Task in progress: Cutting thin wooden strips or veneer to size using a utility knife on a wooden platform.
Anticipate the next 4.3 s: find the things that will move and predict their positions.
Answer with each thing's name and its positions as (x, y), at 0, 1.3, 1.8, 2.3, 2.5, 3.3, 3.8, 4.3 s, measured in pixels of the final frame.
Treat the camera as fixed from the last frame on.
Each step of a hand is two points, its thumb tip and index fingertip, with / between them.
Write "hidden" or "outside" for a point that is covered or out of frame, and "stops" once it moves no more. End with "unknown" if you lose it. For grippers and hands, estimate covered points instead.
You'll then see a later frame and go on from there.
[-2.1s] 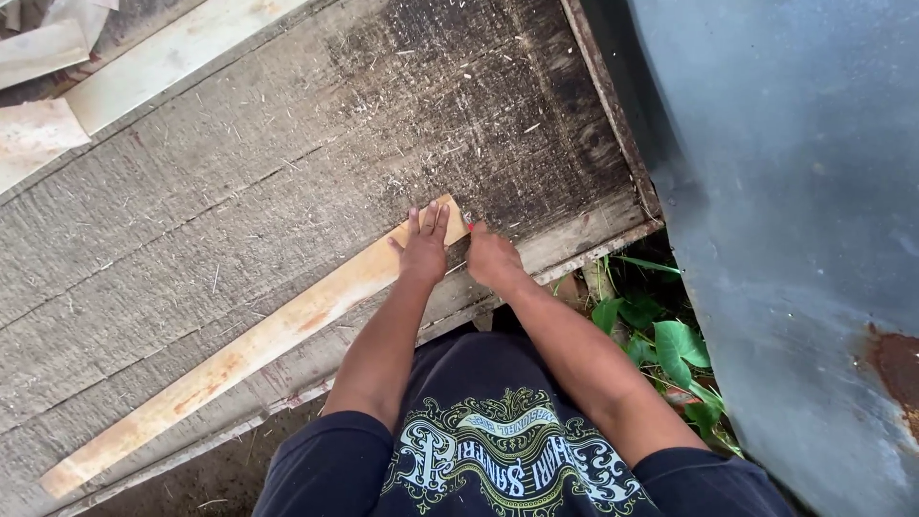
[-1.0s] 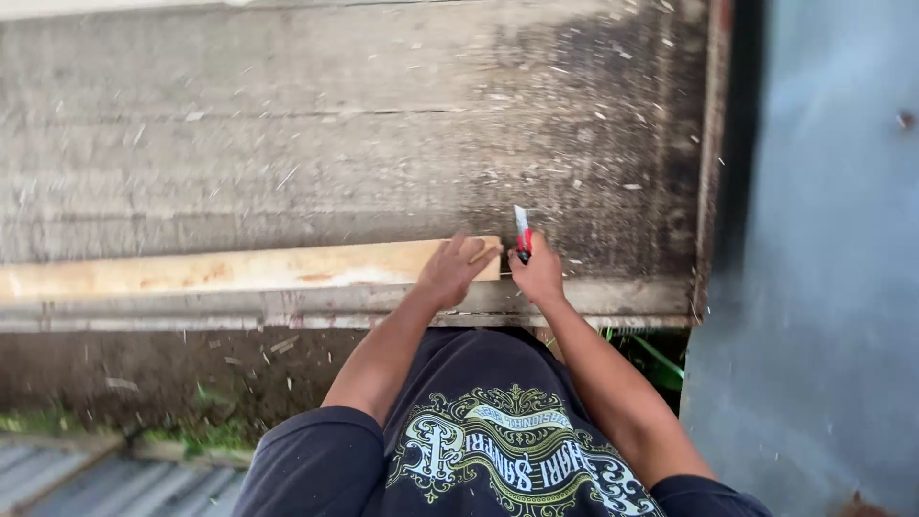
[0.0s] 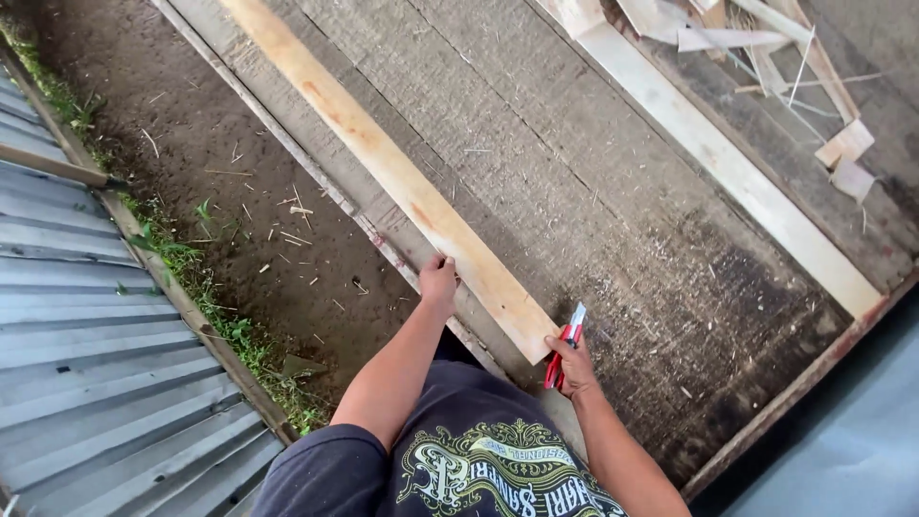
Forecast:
red utility knife: (564, 348) (517, 318) (514, 315) (514, 315) (507, 311) (510, 300) (488, 236) (362, 161)
orange-stained veneer strip: (376, 155) (391, 163) (396, 166) (391, 166) (388, 170) (326, 145) (317, 124) (320, 126)
left hand: (450, 257)/(451, 256) (451, 295)/(434, 282) (455, 296)/(435, 284) (457, 298)/(438, 288) (453, 299)/(441, 290) (451, 305)/(452, 308) (355, 227)/(357, 209) (293, 205)/(288, 185)
right hand: (546, 340)/(562, 333) (500, 314)/(513, 300) (495, 311)/(507, 298) (496, 308)/(510, 297) (491, 311)/(500, 293) (497, 311)/(495, 293) (477, 252)/(488, 245) (345, 190)/(362, 155)

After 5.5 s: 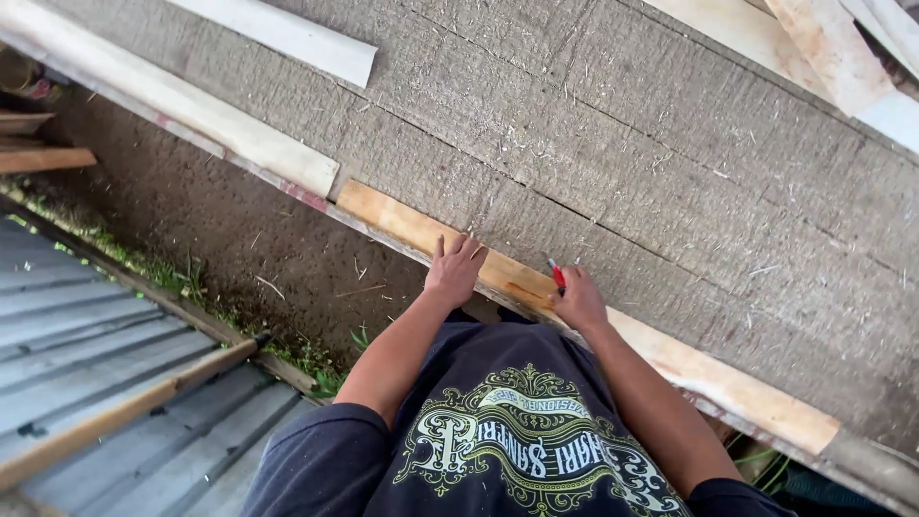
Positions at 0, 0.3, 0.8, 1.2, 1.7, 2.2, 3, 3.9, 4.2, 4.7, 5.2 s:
red utility knife: (557, 276) (564, 282) (571, 291) (569, 298) (573, 302) (574, 296) (567, 186) outside (706, 32) outside outside
orange-stained veneer strip: (574, 304) (561, 309) (565, 316) (585, 323) (589, 328) (584, 336) (607, 218) (617, 111) stops
left hand: (471, 278)/(482, 252) (463, 264)/(476, 252) (465, 281)/(483, 258) (467, 276)/(485, 257) (473, 269)/(485, 258) (483, 265)/(486, 259) (469, 146)/(471, 144) (558, 46)/(565, 20) (557, 45)/(558, 22) outside outside
right hand: (548, 298)/(562, 283) (551, 306)/(568, 292) (559, 310)/(573, 299) (560, 316)/(574, 304) (560, 316)/(575, 305) (561, 315)/(574, 306) (555, 204)/(571, 192) (701, 29)/outside (701, 54)/(714, 33) outside outside

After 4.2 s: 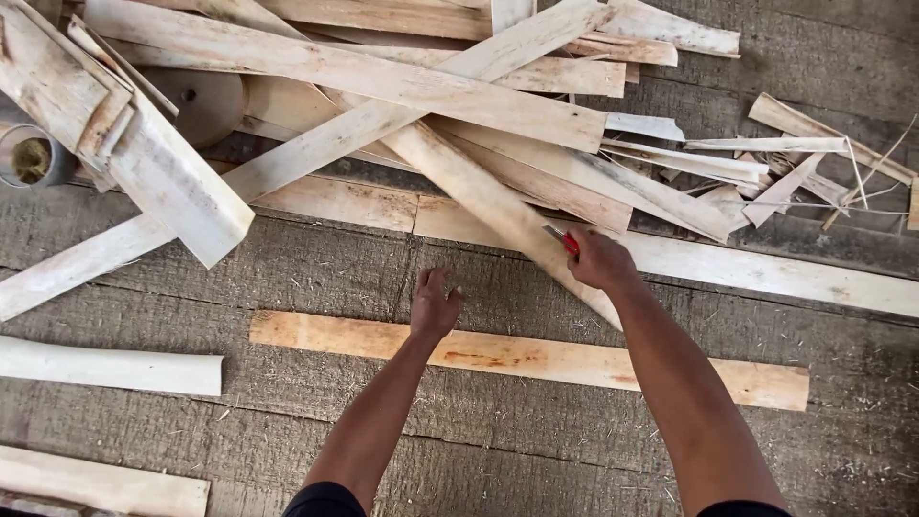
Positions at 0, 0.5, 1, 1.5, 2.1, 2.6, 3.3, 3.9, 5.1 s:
red utility knife: (566, 241) (545, 145) (544, 120) (568, 311) (550, 422) (567, 406) (511, 426) (525, 423) (443, 442)
pale cream veneer strip: (347, 70) (347, 70) (372, 70) (346, 196) (380, 339) (360, 399) (479, 418) (486, 431) (507, 459)
brown-speckled veneer strip: (438, 161) (417, 146) stops
left hand: (455, 289)/(448, 271) (440, 257)/(429, 241) (438, 258)/(423, 243) (419, 286)/(410, 263) (420, 353)/(377, 333) (462, 435)/(464, 434) (463, 462)/(448, 434) (363, 456)/(356, 410) (347, 459)/(354, 420)
right hand: (571, 258)/(572, 239) (550, 165)/(544, 118) (545, 141)/(558, 129) (547, 314)/(553, 306) (529, 431)/(523, 412) (563, 426)/(566, 406) (519, 446)/(509, 406) (539, 456)/(532, 415) (446, 469)/(446, 431)

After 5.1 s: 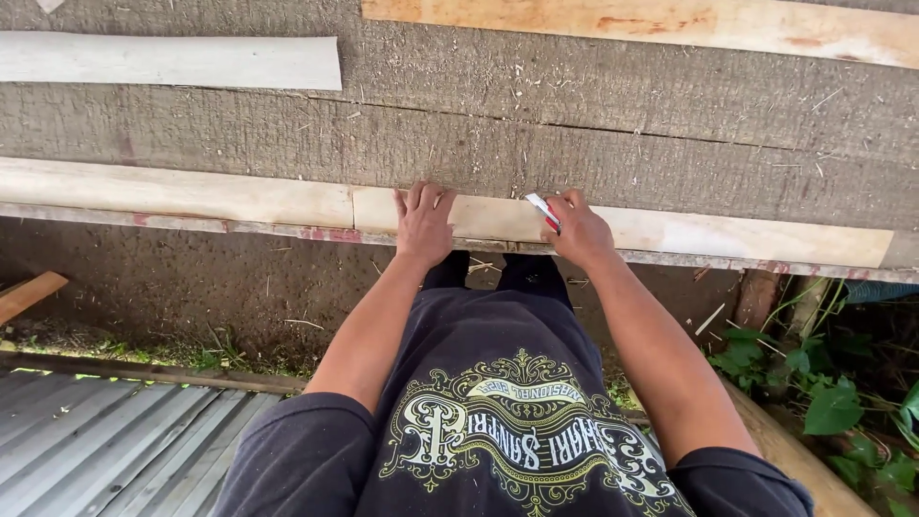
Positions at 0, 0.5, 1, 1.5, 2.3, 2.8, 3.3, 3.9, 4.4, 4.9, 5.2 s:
red utility knife: (546, 214) (552, 218) (560, 226) (551, 210) (379, 207) (399, 140) (372, 119) (410, 121) (420, 202) (548, 243) (579, 256)
pale cream veneer strip: (617, 228) (598, 237) (571, 232) (621, 233) (662, 209) (663, 214) (669, 213) (672, 216) (674, 234) (611, 253) (579, 243)
left hand: (450, 230)/(453, 194) (479, 231)/(467, 196) (470, 241)/(469, 209) (446, 242)/(434, 213) (409, 257)/(380, 223) (404, 257)/(382, 223) (408, 260)/(383, 222) (410, 259)/(382, 223) (415, 262)/(390, 228) (458, 300)/(459, 233) (465, 286)/(484, 230)
right hand: (548, 239)/(549, 204) (554, 233)/(554, 209) (559, 239)/(567, 210) (547, 224)/(560, 211) (399, 213)/(399, 206) (379, 181)/(376, 184) (367, 175)/(370, 178) (377, 166)/(383, 165) (429, 217)/(436, 199) (542, 261)/(559, 246) (573, 270)/(591, 245)

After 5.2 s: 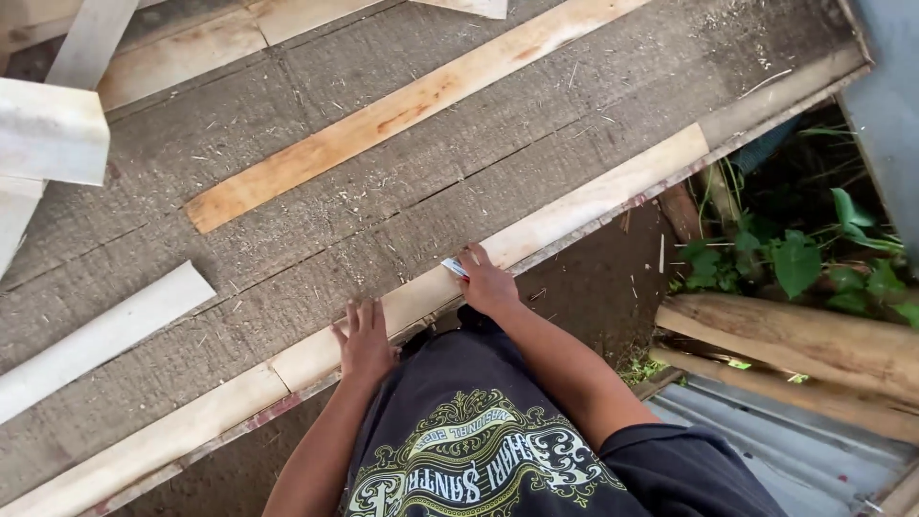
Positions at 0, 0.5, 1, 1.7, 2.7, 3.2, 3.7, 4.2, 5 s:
red utility knife: (457, 270) (481, 260) (499, 221) (427, 23) outside (348, 82) (221, 20) (99, 8) (376, 86)
pale cream veneer strip: (495, 254) (510, 245) (487, 285) stops
brown-speckled veneer strip: (467, 6) (467, 6) (467, 6) (467, 6) outside (196, 45) (187, 20) (202, 79) (202, 79)
long whitish veneer strip with notched end: (79, 60) (79, 60) (79, 60) (79, 60) (79, 60) (79, 60) (79, 60) (50, 40) (340, 83)
left hand: (393, 354)/(376, 301) (414, 341)/(386, 305) (423, 305)/(394, 286) (359, 202)/(329, 199) (328, 155)/(295, 147) (311, 157)/(281, 154) (196, 122)/(161, 119) (86, 96)/(89, 106) (200, 121)/(236, 137)
right hand: (460, 283)/(460, 256) (482, 277)/(488, 245) (496, 235)/(505, 222) (429, 43)/outside (374, 11)/outside (361, 104)/(367, 90) (172, 12)/outside outside (372, 51)/(381, 50)

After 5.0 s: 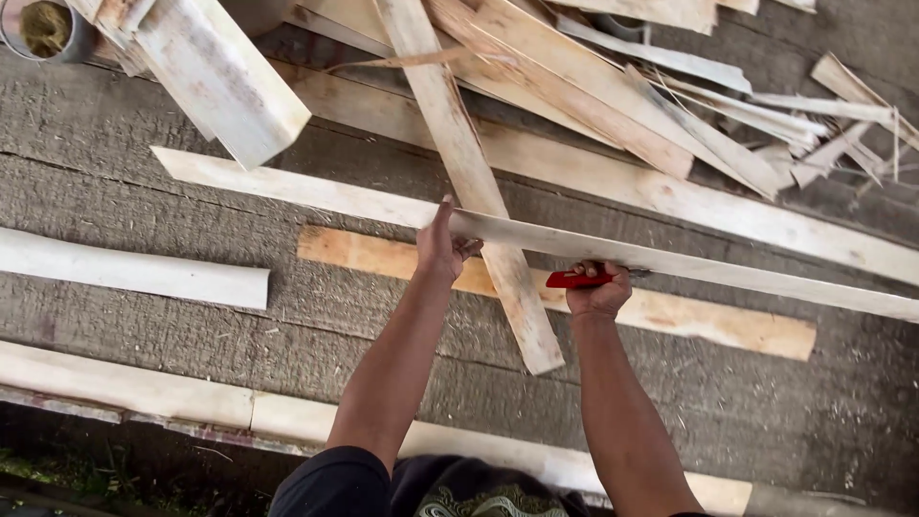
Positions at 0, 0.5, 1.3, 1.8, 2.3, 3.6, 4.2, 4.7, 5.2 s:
red utility knife: (586, 279) (636, 356) (654, 372) (650, 388) (655, 397) (625, 445) (646, 396) (700, 356) (719, 343)
long whitish veneer strip with notched end: (553, 241) (557, 317) (595, 340) (594, 341) (626, 350) (616, 389) (688, 336) (732, 296) (658, 290)
left hand: (447, 195)/(449, 213) (530, 312)/(507, 302) (480, 344)/(480, 337) (457, 351)/(459, 341) (459, 360)/(419, 354) (453, 381)/(462, 373) (582, 398)/(603, 393) (615, 410)/(627, 411) (652, 397)/(630, 380)
right hand: (609, 261)/(612, 262) (662, 333)/(659, 327) (692, 334)/(684, 354) (683, 362)/(680, 369) (689, 370)/(684, 378) (640, 414)/(646, 419) (658, 366)/(663, 362) (692, 338)/(703, 318) (699, 351)/(707, 323)

